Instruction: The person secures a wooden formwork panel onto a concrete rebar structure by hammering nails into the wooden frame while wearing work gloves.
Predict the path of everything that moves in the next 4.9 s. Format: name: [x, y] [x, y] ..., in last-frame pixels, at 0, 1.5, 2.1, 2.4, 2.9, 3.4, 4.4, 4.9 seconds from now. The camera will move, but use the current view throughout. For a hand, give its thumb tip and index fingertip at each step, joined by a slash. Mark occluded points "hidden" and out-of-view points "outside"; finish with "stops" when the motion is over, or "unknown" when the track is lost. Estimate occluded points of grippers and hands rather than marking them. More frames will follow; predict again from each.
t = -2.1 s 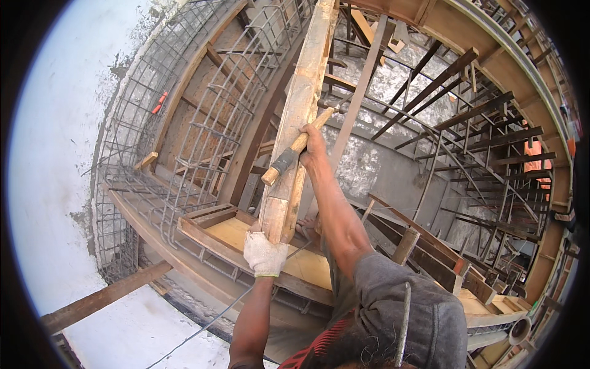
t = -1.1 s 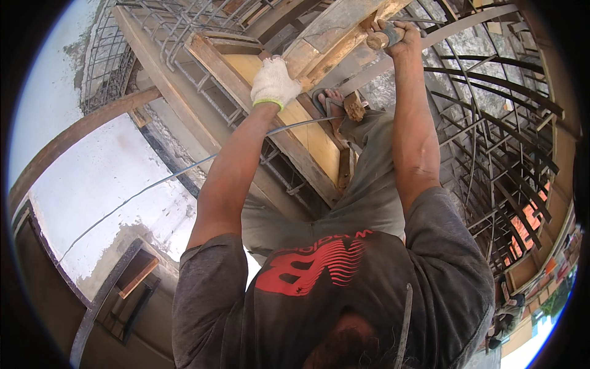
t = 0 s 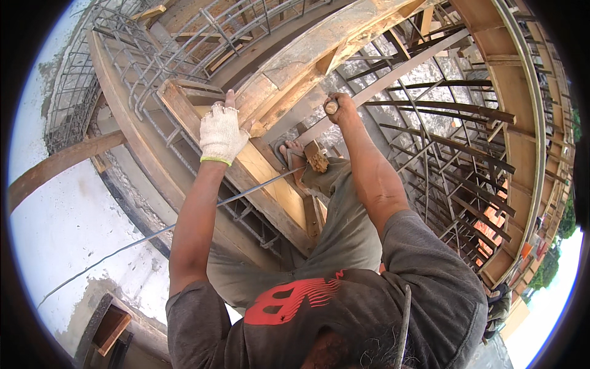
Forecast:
hammer with taped wooden handle: [334, 105] [308, 112] [291, 103] [277, 87] [271, 79] [296, 112] [281, 119] [281, 104]
long wooden formwork panel: [346, 35] [319, 48] [290, 42] [274, 48] [270, 47] [285, 27] [279, 19] [267, 21]
left hand: [250, 124]/[229, 90] [243, 126]/[226, 93] [221, 103]/[211, 71] [204, 76]/[199, 49] [202, 77]/[199, 48] [206, 77]/[197, 48] [202, 79]/[188, 61] [135, 90]/[154, 71]
right hand: [330, 95]/[331, 94] [295, 110]/[293, 110] [280, 97]/[273, 95] [265, 80]/[261, 81] [262, 75]/[258, 74] [284, 107]/[286, 106] [275, 118]/[278, 119] [280, 107]/[281, 109]

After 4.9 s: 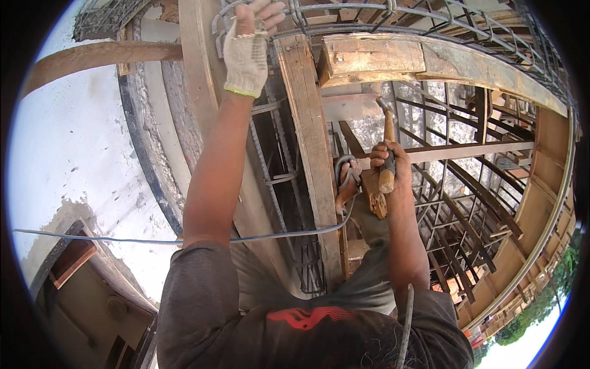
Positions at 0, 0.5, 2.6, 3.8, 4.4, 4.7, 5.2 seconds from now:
hammer with taped wooden handle: [389, 138] [394, 134] [352, 132] [329, 91] [342, 139] [345, 145] [350, 158]
long wooden formwork panel: [447, 65] [447, 65] [454, 76] [452, 68] [439, 65] [441, 67] [443, 71]
left hand: [250, 15]/[282, 5] [348, 65]/[320, 13] [325, 67]/[316, 29] [334, 67]/[324, 29] [331, 81]/[325, 39] stops
right hand: [387, 141]/[385, 142] [391, 141]/[390, 143] [345, 116]/[345, 117] [328, 86]/[328, 86] [344, 112]/[338, 113] [346, 104]/[337, 104] [354, 98]/[345, 99]

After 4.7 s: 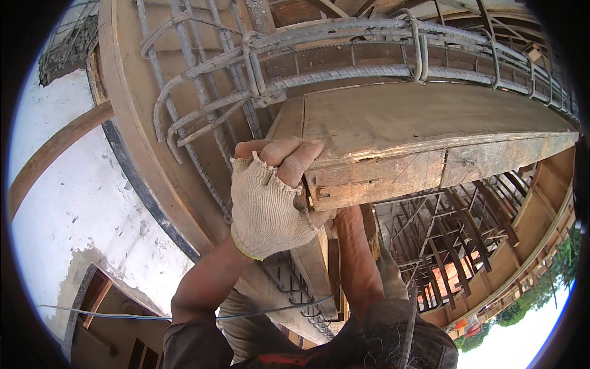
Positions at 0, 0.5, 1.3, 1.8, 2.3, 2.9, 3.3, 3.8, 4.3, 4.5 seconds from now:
hammer with taped wooden handle: [338, 203] [342, 224] [339, 188] [352, 167] [389, 275] [361, 303] [370, 310] [385, 303] [463, 363] [398, 267]
long wooden formwork panel: [461, 143] [463, 149] [463, 138] [463, 117] [480, 124] stops
steel nail: hidden hidden hidden hidden hidden hidden hidden [364, 171] [366, 153] [363, 155]
left hand: [321, 200]/[315, 146] [320, 199]/[316, 148] [318, 188]/[311, 137] [326, 170]/[311, 127] [329, 165]/[302, 96] outside outside [350, 131]/[346, 102] [349, 127]/[346, 96] [342, 129]/[340, 100]
right hand: [341, 155]/[330, 154] [350, 151]/[340, 150] [341, 147]/[332, 147] [345, 171]/[344, 172] [372, 294]/[377, 285] [350, 327]/[356, 317] [357, 325]/[364, 316] [359, 328]/[370, 316] [401, 360]/[423, 352] [361, 294]/[382, 268]

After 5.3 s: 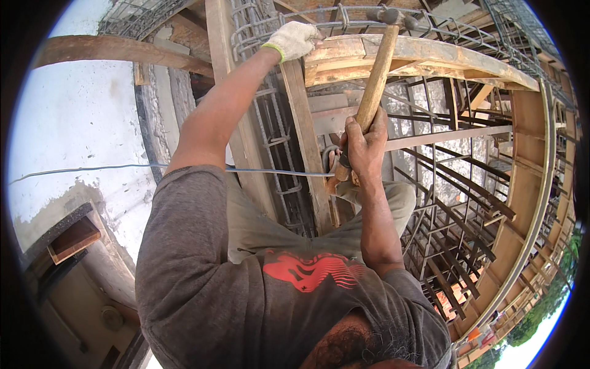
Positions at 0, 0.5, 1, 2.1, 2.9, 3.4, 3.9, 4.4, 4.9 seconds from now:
hammer with taped wooden handle: [375, 85] [367, 97] [344, 94] [380, 84] [350, 42] [356, 37] [349, 44] [370, 118] [366, 108]
steel nail: [324, 40] [321, 45] hidden [319, 50] [319, 50] [317, 48] stops
left hand: [319, 43]/[317, 37] [315, 45]/[313, 38] [312, 47]/[311, 41] [279, 31]/[307, 39] [277, 24]/[301, 35] [309, 53]/[298, 36] [313, 70]/[306, 41] [316, 70]/[304, 47] [311, 66]/[301, 46]
right hand: [353, 119]/[364, 107] [352, 121]/[356, 115] [337, 124]/[347, 117] [355, 94]/[362, 95] [329, 49]/[334, 53] [330, 51]/[334, 54] [326, 51]/[335, 52] [358, 117]/[364, 118] [352, 124]/[377, 107]

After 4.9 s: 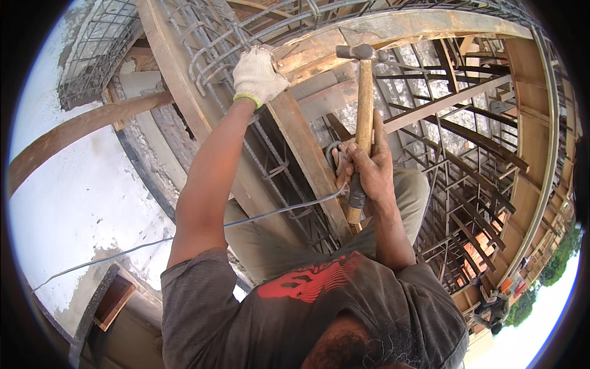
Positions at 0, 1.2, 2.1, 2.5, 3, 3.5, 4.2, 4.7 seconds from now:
hammer with taped wooden handle: [364, 120] [421, 92] [329, 109] [492, 164] [531, 172] [528, 150] [317, 109] [325, 111]
left hand: [288, 76]/[270, 54] [289, 75]/[270, 54] [290, 73]/[273, 52] [289, 72]/[273, 53] [290, 73]/[271, 53] [287, 73]/[273, 55] [285, 70]/[275, 53] [281, 62]/[262, 43]
right hand: [352, 145]/[376, 113] [397, 118]/[436, 81] [326, 139]/[350, 103] [440, 136]/[506, 158] [490, 143]/[529, 142] [475, 132]/[528, 133] [318, 143]/[328, 107] [319, 139]/[330, 103]

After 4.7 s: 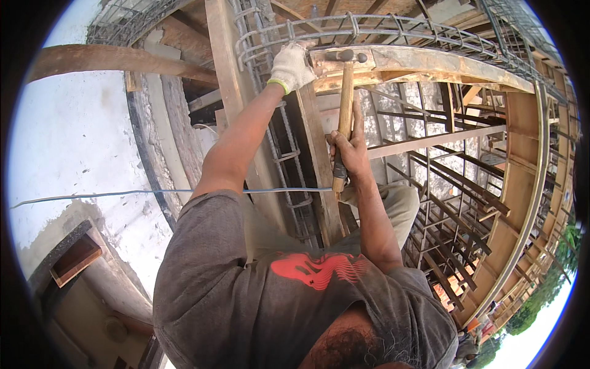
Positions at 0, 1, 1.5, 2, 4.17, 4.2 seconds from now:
hammer with taped wooden handle: [346, 113] [361, 104] [433, 133] [346, 142] [359, 128] [359, 129]
left hand: [318, 64]/[306, 44] [283, 70]/[283, 70] [307, 72]/[286, 65] [330, 79]/[306, 45] [322, 76]/[313, 53] [322, 75]/[314, 52]
right hand: [336, 134]/[351, 108] [346, 141]/[349, 140] [396, 159]/[402, 155] [348, 134]/[348, 135] [355, 128]/[355, 133] [355, 126]/[354, 131]

